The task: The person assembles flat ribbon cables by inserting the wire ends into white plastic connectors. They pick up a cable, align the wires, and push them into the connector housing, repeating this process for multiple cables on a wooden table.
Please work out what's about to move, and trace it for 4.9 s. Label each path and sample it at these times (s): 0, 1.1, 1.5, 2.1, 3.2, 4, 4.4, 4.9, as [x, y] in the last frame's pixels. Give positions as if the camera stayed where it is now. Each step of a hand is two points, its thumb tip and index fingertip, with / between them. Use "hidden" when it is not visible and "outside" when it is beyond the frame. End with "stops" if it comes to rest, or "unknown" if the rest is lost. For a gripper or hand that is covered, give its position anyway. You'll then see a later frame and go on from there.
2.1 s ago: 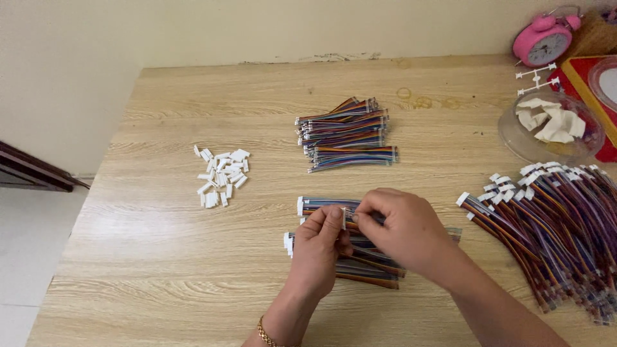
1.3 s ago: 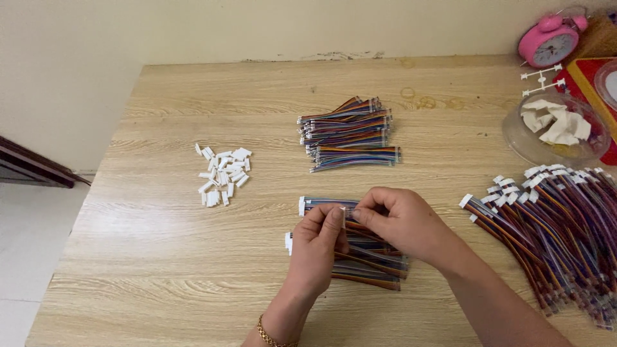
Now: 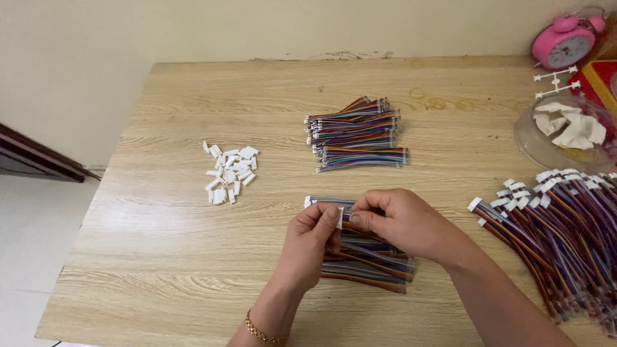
multicolored ribbon cable with white connector: [384, 223] [361, 214] [365, 219] [365, 219] hidden hidden hidden hidden
multicolored ribbon cable: hidden hidden [366, 161] [370, 155] [325, 191] [326, 194] [328, 193] [340, 188]
left hand: [334, 209]/[343, 219] [323, 214]/[327, 214] [356, 235]/[336, 200] [380, 250]/[355, 204] [352, 202]/[355, 193] [344, 200]/[349, 206] [340, 196]/[345, 204] [286, 183]/[294, 183]
right hand: [352, 219]/[357, 224] [359, 189]/[364, 184] [396, 173]/[402, 146] [409, 151]/[407, 146] [370, 203]/[366, 205] [374, 204]/[376, 210] [377, 203]/[380, 209] [387, 197]/[387, 204]

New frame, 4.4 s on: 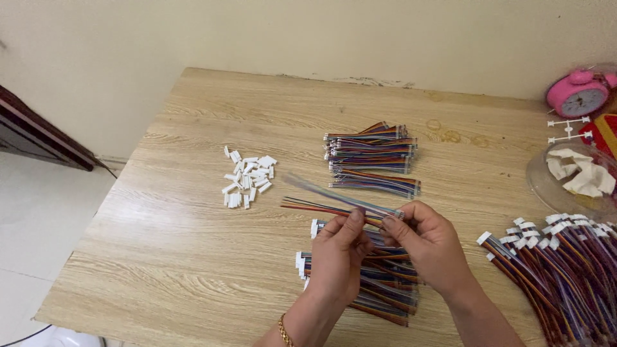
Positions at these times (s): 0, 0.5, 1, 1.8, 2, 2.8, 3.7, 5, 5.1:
multicolored ribbon cable: [342, 206] [354, 202] [361, 218] [364, 219] [367, 220] [369, 222] [369, 224] [375, 231] [375, 230]
left hand: [355, 211]/[358, 219] [302, 191]/[309, 192] [340, 206]/[341, 219] [346, 217]/[350, 215] [339, 214]/[344, 214] [345, 216]/[348, 213] [342, 216]/[349, 219] stops
right hand: [390, 222]/[392, 228] [400, 217]/[398, 224] [360, 217]/[357, 203] [363, 223]/[359, 228] [367, 223]/[364, 230] [368, 225]/[365, 231] [367, 227]/[365, 234] [366, 234]/[371, 241] [365, 231]/[364, 237]

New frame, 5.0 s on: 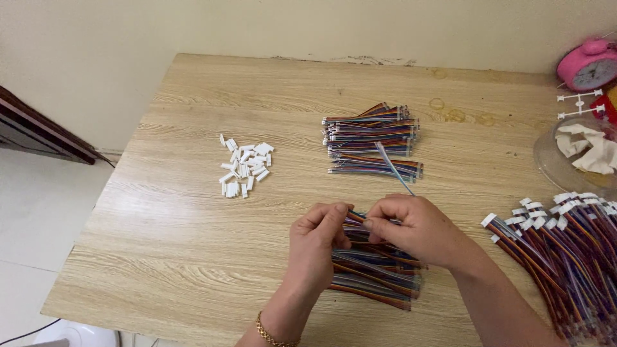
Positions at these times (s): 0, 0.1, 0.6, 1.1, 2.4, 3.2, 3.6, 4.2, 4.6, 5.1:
multicolored ribbon cable: [376, 220] [376, 219] [382, 215] [388, 215] [388, 214] [387, 214] [361, 201] [319, 192] [332, 191] [376, 199]
left hand: [343, 207]/[351, 211] [343, 207]/[351, 211] [348, 211]/[356, 207] [350, 211]/[357, 209] [337, 206]/[352, 217] [342, 207]/[350, 211] [310, 196]/[318, 201] [274, 195]/[283, 198] [281, 198]/[289, 201] [265, 185]/[264, 178]
right hand: [367, 223]/[372, 231] [366, 220]/[365, 226] [362, 215]/[359, 220] [362, 214]/[364, 213] [366, 214]/[367, 220] [362, 213]/[367, 215] [333, 202]/[339, 204] [291, 201]/[292, 206] [291, 206]/[298, 208] [346, 205]/[348, 210]

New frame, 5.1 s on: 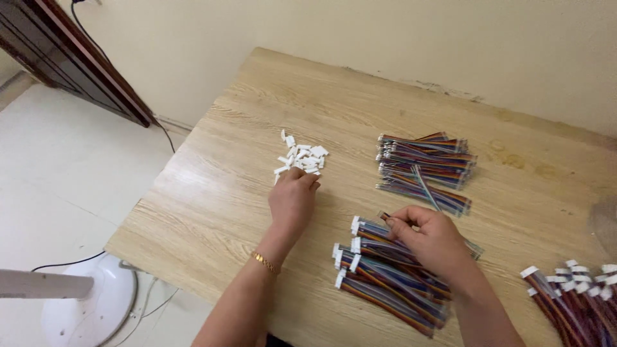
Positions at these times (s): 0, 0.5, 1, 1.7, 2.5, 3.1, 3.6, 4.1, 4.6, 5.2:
multicolored ribbon cable: [422, 224] [434, 224] [415, 229] [417, 234] [420, 237] [423, 238] [423, 238] [429, 240] [433, 238] [433, 238]
left hand: [316, 184]/[316, 177] [322, 182]/[321, 180] [372, 223]/[378, 215] [360, 215]/[369, 208] [364, 218]/[374, 211] [365, 221]/[371, 214] [367, 223]/[373, 215] [370, 224]/[376, 216] [373, 224]/[380, 216] [377, 220]/[382, 210]
right hand: [391, 222]/[390, 227] [404, 218]/[400, 223] [390, 225]/[385, 228] [388, 232]/[388, 237] [386, 236]/[389, 241] [388, 236]/[396, 240] [388, 237]/[393, 244] [391, 234]/[395, 237] [396, 234]/[396, 236] [398, 231]/[398, 235]

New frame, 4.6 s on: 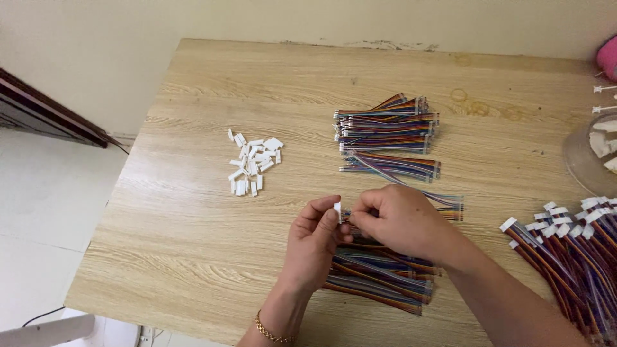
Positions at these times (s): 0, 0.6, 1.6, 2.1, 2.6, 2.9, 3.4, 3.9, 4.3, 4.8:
multicolored ribbon cable: [395, 212] [396, 211] [393, 204] [389, 204] [391, 205] [389, 205] [395, 205] [356, 193] [357, 207] [356, 206]
white plastic connector: [338, 211] [341, 208] [339, 201] [339, 201] [337, 202] [335, 201] [341, 204] [294, 199] [294, 208] [298, 207]
left hand: [334, 211]/[340, 200] [336, 207]/[340, 194] [335, 205]/[342, 204] [338, 205]/[343, 201] [331, 202]/[338, 199] [331, 202]/[336, 198] [338, 209]/[343, 206] [290, 202]/[298, 197] [290, 210]/[294, 199] [294, 202]/[300, 193]
right hand: [355, 218]/[357, 219] [357, 215]/[360, 217] [350, 215]/[353, 216] [348, 218]/[354, 218] [345, 215]/[350, 219] [345, 214]/[352, 220] [344, 215]/[351, 217] [406, 188]/[394, 168] [399, 199]/[399, 200] [395, 209]/[391, 203]

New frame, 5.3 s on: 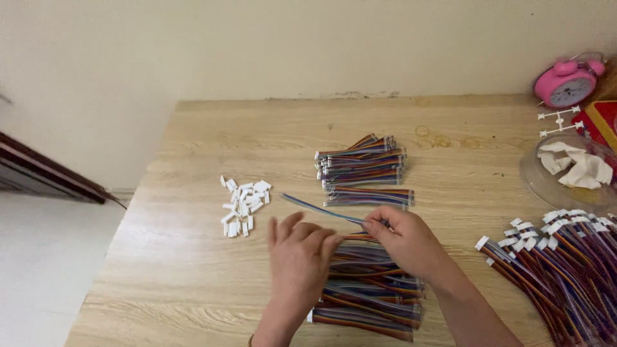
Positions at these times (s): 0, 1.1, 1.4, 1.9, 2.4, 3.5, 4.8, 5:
multicolored ribbon cable: [335, 224] [330, 225] [324, 225] [336, 229] [361, 234] [369, 237] [380, 238] [378, 241]
white plastic connector: hidden [283, 236] hidden hidden hidden hidden [338, 238] [334, 239]
left hand: [335, 236]/[327, 232] [353, 234]/[351, 237] [347, 232]/[349, 228] [324, 224]/[328, 228] [337, 225]/[342, 227] [339, 229]/[343, 235] [334, 237]/[324, 220] [333, 241]/[339, 239]
right hand: [367, 225]/[368, 230] [368, 232]/[366, 238] [369, 235]/[368, 240] [386, 244]/[387, 246] [373, 233]/[368, 220] [352, 240]/[347, 241] [361, 239]/[361, 246] [357, 243]/[357, 248]

